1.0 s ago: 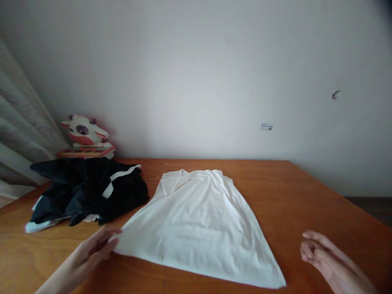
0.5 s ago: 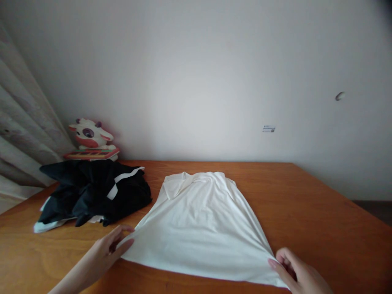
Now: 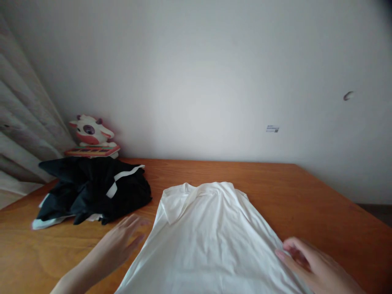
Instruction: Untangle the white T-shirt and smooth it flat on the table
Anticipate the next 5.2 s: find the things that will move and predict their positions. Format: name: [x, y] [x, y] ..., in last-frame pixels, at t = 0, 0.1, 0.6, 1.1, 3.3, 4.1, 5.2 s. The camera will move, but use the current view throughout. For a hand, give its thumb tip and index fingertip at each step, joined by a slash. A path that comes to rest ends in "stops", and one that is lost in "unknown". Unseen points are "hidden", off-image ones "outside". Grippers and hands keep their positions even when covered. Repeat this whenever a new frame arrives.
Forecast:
left hand: [144, 237]/[146, 230] [157, 219]/[162, 208] [164, 191]/[163, 192] [170, 187]/[166, 188] [146, 242]/[145, 238] [179, 191]/[177, 186] [201, 206]/[195, 190]

